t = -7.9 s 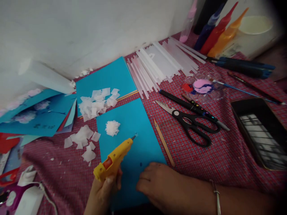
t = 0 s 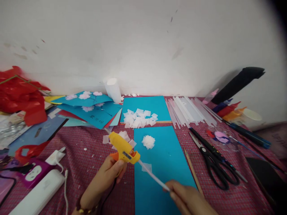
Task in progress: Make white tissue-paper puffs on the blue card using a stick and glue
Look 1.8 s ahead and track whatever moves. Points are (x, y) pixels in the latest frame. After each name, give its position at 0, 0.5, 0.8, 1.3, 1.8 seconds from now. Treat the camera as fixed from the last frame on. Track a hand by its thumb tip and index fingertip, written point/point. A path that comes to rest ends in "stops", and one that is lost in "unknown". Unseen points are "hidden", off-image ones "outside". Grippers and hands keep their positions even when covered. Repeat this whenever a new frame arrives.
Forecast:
yellow hot glue gun: (124, 149) (134, 160) (134, 156) (133, 150) (169, 180)
translucent glue stick: (156, 178) (161, 181) (160, 179) (165, 181) outside
left hand: (124, 159)/(120, 178) (135, 171)/(129, 187) (132, 167)/(135, 180) (135, 165)/(139, 171) outside
right hand: (170, 192)/(165, 197) (164, 184)/(165, 199) (161, 185)/(159, 193) (170, 189)/(165, 196) outside/(157, 189)

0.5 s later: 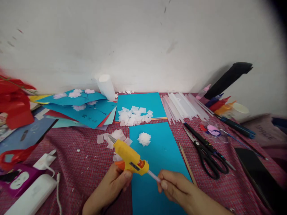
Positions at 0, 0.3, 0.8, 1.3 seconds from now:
yellow hot glue gun: (130, 158) (130, 155) (128, 149) (164, 177)
translucent glue stick: (157, 178) (156, 176) (161, 177) outside
left hand: (131, 170)/(126, 186) (128, 166)/(131, 179) (131, 164)/(135, 170) outside
right hand: (160, 181)/(161, 195) (157, 182)/(156, 189) (166, 185)/(161, 192) outside/(153, 186)

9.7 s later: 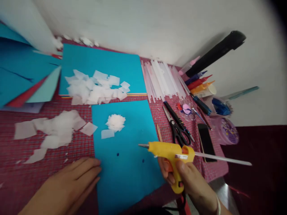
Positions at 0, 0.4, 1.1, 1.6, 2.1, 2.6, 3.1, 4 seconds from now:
yellow hot glue gun: (173, 155) (162, 154) (152, 150) (90, 137) hidden outside outside outside
translucent glue stick: (223, 159) (216, 185) (208, 188) (136, 198) hidden outside outside outside
white tissue-paper square: (37, 156) (37, 156) (37, 156) (37, 156) (37, 156) (37, 156) (37, 156) (22, 172)
right hand: (181, 166)/(165, 176) (167, 173)/(155, 177) (170, 200)/(155, 196) unknown

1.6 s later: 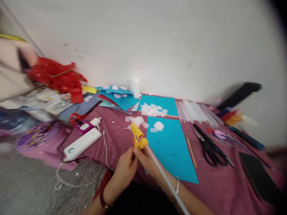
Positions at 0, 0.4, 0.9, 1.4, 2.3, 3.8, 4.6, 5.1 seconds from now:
yellow hot glue gun: (139, 137) (58, 106) (95, 109) (98, 113) (90, 113) (90, 113) (90, 113) hidden
translucent glue stick: (167, 179) (68, 140) (115, 117) (114, 116) stops
pointed wooden stick: (191, 152) (191, 152) (191, 152) (191, 152) (191, 152) (197, 150) (197, 130) (195, 133)
white tissue-paper square: (129, 127) (129, 127) (129, 127) (129, 127) (128, 127) (157, 129) (174, 127) (174, 130)
left hand: (139, 152)/(141, 152) (49, 116)/(42, 120) (99, 113)/(96, 115) (110, 112)/(106, 114) (129, 126)/(127, 128) (159, 129)/(155, 128) (176, 125)/(175, 128) (172, 127)/(172, 130)

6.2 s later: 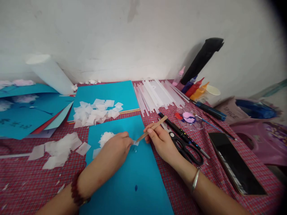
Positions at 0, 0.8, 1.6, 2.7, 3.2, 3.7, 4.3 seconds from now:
pointed wooden stick: (152, 128) (150, 131) (152, 130) (153, 130) (152, 134) (156, 131) (135, 150)
white tissue-paper square: (96, 153) (96, 153) (96, 153) (96, 153) (96, 153) (96, 153) (109, 173)
left hand: (130, 144)/(132, 150) (129, 145)/(132, 150) (130, 144)/(130, 149) (131, 140)/(136, 142) (95, 123)/(98, 127) (91, 167)/(96, 166) (104, 180)/(102, 185)
right hand: (148, 128)/(145, 132) (146, 131)/(143, 135) (148, 129)/(146, 133) (149, 130)/(146, 133) (145, 134)/(143, 136) (153, 130)/(150, 131) (139, 153)/(136, 153)

